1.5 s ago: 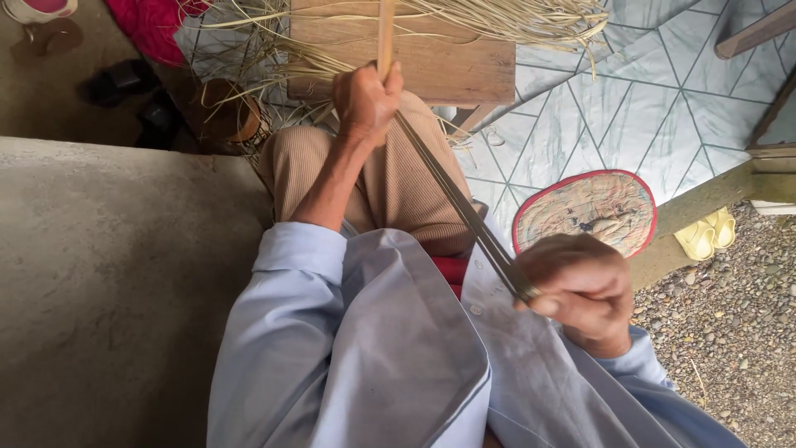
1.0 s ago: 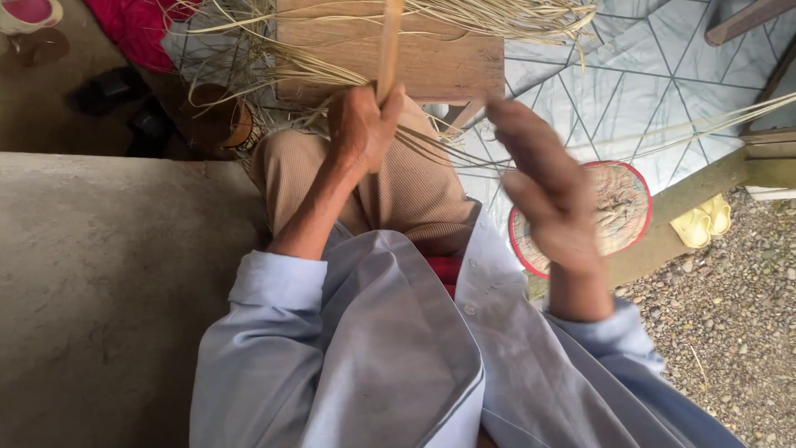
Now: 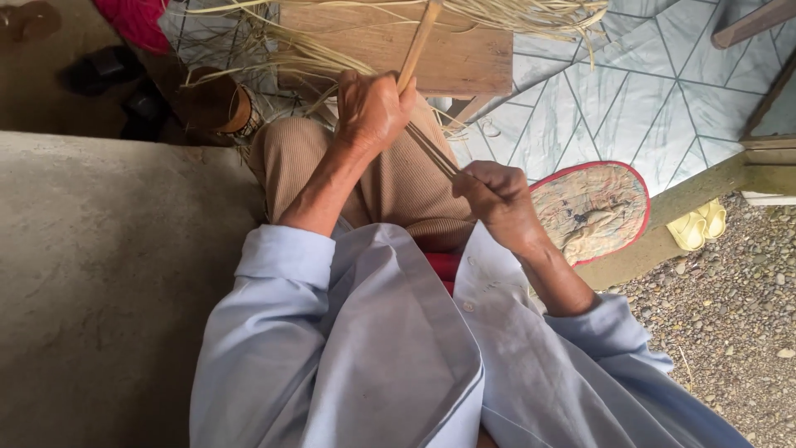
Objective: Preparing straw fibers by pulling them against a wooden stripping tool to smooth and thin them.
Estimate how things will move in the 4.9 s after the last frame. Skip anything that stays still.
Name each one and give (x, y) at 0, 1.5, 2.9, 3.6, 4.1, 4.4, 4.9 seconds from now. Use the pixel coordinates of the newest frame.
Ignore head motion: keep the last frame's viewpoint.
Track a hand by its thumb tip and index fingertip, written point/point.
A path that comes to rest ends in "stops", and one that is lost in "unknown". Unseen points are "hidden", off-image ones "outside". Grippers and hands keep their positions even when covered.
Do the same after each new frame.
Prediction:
flat wooden stripping stick: (410, 62) (410, 63) (336, 47) (501, 138) (365, 49) (343, 43) (503, 115)
small bunch of straw fibers: (429, 148) (432, 158) (423, 159) (388, 144) (413, 153) (406, 156) (387, 130)
left hand: (413, 80)/(400, 102) (413, 81)/(399, 100) (346, 40)/(352, 65) (485, 163)/(462, 179) (367, 64)/(353, 88) (356, 53)/(348, 94) (487, 155)/(468, 162)
right hand: (459, 182)/(456, 201) (477, 208)/(480, 233) (473, 211)/(477, 234) (465, 189)/(486, 208) (484, 219)/(483, 237) (483, 220)/(485, 234) (471, 201)/(475, 222)

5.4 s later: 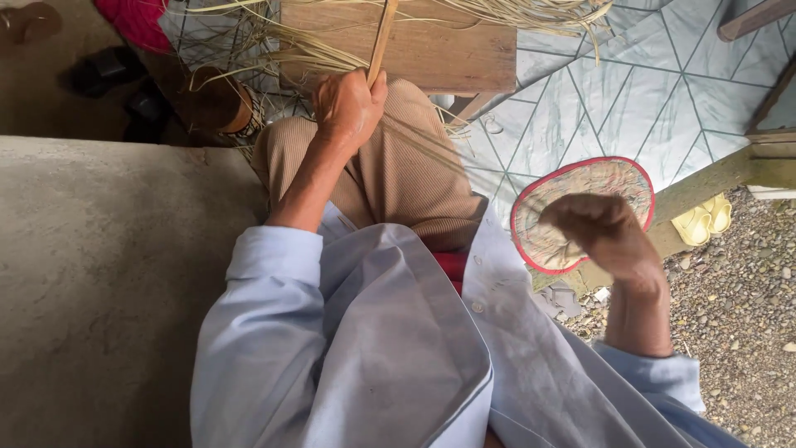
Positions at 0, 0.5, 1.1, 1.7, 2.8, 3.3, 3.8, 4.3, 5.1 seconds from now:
flat wooden stripping stick: (378, 55) (482, 104) (443, 70) (312, 26) (336, 36) (489, 111) (448, 63) (362, 34) (352, 43)
small bunch of straw fibers: (423, 144) (371, 130) (444, 154) (405, 155) (430, 154) (462, 193) (450, 165) (434, 146) (435, 153)
left hand: (389, 79)/(373, 96) (476, 134)/(449, 148) (439, 99)/(424, 116) (331, 29)/(316, 52) (350, 28)/(354, 55) (477, 150)/(442, 161) (438, 108)/(426, 113) (380, 50)/(365, 63) (369, 45)/(362, 70)
right hand: (553, 212)/(542, 209) (444, 176)/(450, 181) (479, 191)/(475, 208) (510, 224)/(514, 248) (492, 219)/(492, 244) (467, 207)/(478, 222) (490, 210)/(488, 231) (515, 206)/(504, 211) (496, 217)/(493, 231)

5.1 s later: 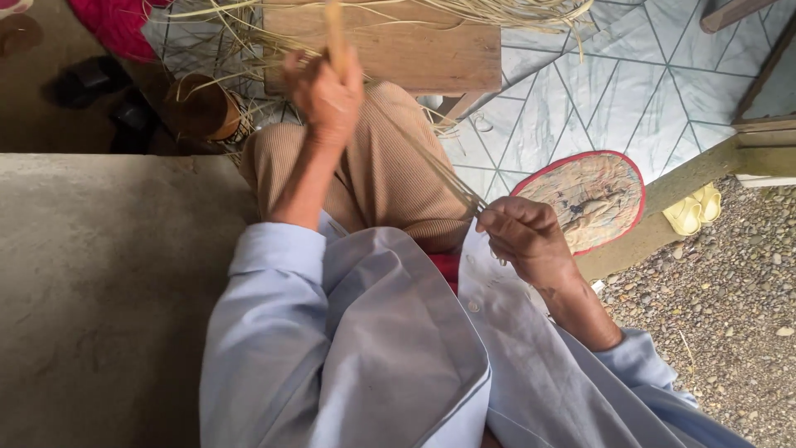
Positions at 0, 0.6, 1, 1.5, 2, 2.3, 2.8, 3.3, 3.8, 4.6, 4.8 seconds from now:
flat wooden stripping stick: (336, 46) (501, 143) (421, 64) (414, 66) (478, 111) (457, 84) (339, 34) (506, 144) (451, 75) (429, 152) (477, 215)
small bunch of straw fibers: (423, 153) (385, 134) (439, 165) (438, 151) (370, 114) (434, 159) (410, 153) (396, 134) (442, 174) (470, 176) (399, 127)
left hand: (353, 47)/(347, 72) (479, 173)/(468, 182) (430, 106)/(413, 114) (414, 100)/(395, 118) (462, 137)/(439, 150) (449, 121)/(428, 132) (344, 47)/(345, 25) (493, 170)/(456, 194) (442, 115)/(424, 124) (435, 151)/(449, 151) (505, 200)/(496, 194)
right hand: (485, 215)/(483, 229) (469, 195)/(491, 216) (479, 217)/(480, 237) (523, 175)/(535, 141) (436, 172)/(441, 182) (438, 163)/(439, 184) (489, 222)/(488, 242) (458, 196)/(465, 210) (476, 204)/(468, 217) (499, 199)/(494, 207) (497, 191)/(494, 200)

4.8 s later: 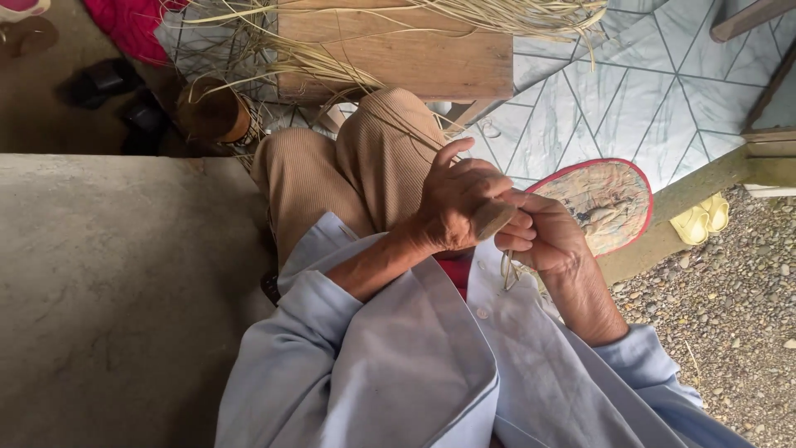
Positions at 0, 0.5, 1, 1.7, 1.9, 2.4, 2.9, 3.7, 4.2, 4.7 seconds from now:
flat wooden stripping stick: (490, 219) (480, 151) (320, 40) (510, 155) (518, 148) (324, 43) (364, 75) (301, 39) (208, 16) (525, 152)
small bunch of straw fibers: (413, 131) (396, 133) (415, 159) (403, 141) (399, 137) (417, 171) (459, 150) (422, 166) (400, 178) (407, 150)
left hand: (519, 205)/(510, 199) (493, 147)/(480, 155) (332, 38)/(336, 67) (502, 182)/(479, 191) (500, 172)/(472, 186) (332, 56)/(321, 80) (405, 94)/(404, 108) (312, 33)/(321, 63) (220, 2)/(225, 29) (515, 181)/(491, 193)
right hand: (508, 196)/(506, 205) (488, 183)/(491, 195) (500, 247)/(498, 259) (476, 214)/(479, 220) (477, 214)/(480, 227) (525, 259)/(523, 266) (512, 195)/(510, 206) (507, 249)/(507, 262) (544, 281)/(542, 290) (485, 210)/(491, 227)

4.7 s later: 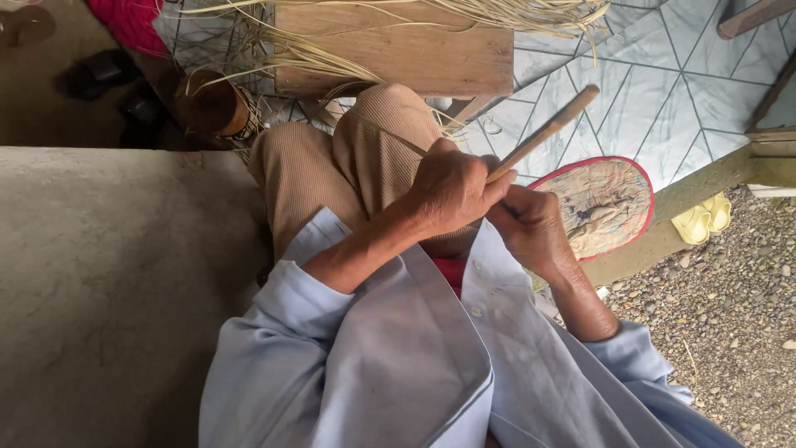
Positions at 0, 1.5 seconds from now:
flat wooden stripping stick: (525, 147) (478, 218)
left hand: (514, 176)/(490, 188) (486, 182)/(494, 175)
right hand: (483, 206)/(489, 223) (497, 189)/(492, 196)

